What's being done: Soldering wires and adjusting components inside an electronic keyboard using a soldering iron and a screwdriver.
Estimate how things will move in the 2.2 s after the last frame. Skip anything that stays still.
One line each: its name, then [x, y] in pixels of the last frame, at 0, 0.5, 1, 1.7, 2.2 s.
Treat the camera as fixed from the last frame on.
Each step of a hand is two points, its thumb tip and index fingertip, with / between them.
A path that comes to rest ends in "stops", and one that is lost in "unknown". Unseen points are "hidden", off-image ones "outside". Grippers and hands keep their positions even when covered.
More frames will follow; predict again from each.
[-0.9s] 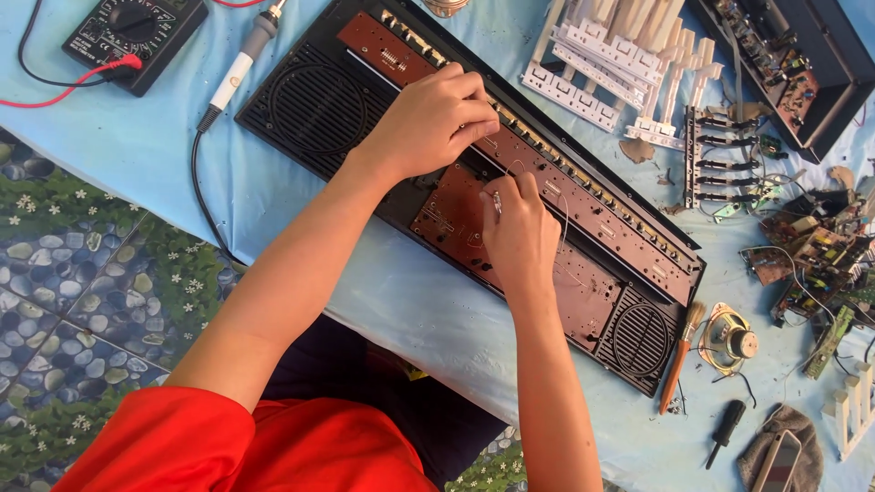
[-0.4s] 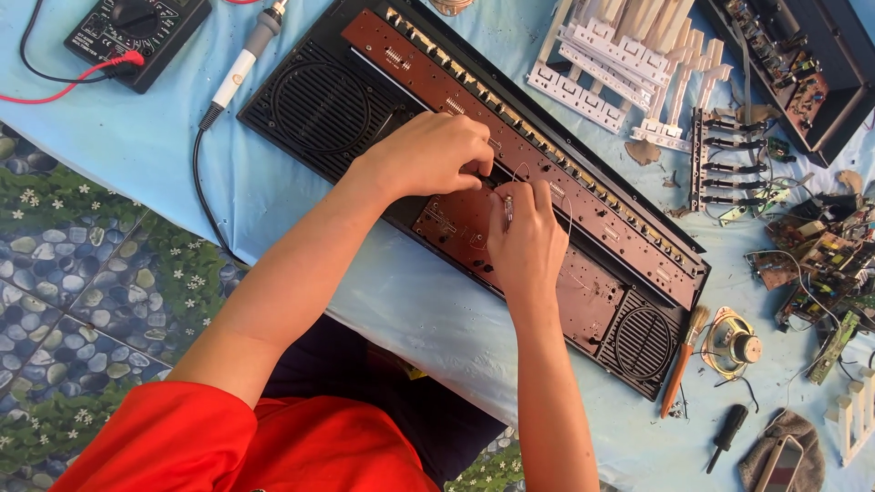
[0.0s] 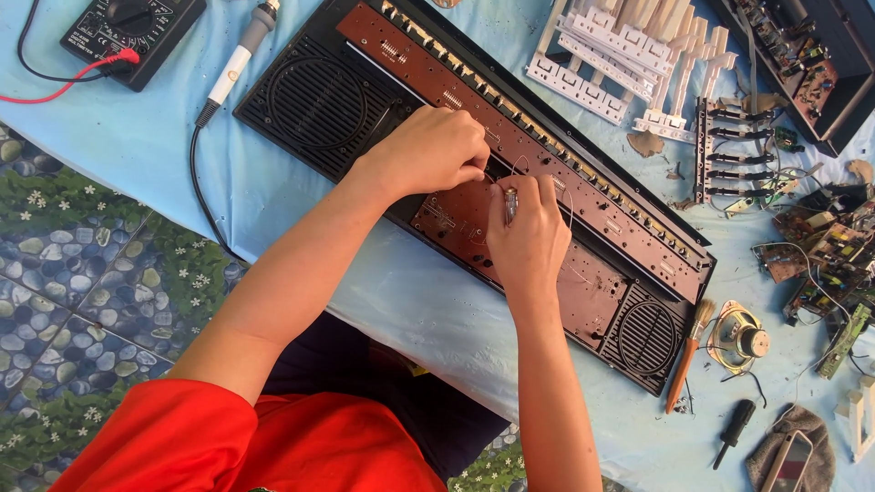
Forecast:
small clear-handled screwdriver: [510, 204] [514, 201] [482, 212] [477, 214] [473, 219]
left hand: [480, 173]/[467, 174] [488, 159]/[472, 165] [506, 109]/[426, 119] [504, 130]/[447, 131] [444, 172]/[443, 181]
right hand: [494, 187]/[503, 191] [500, 185]/[506, 190] [467, 202]/[474, 203] [469, 211]/[473, 212] [462, 220]/[468, 214]

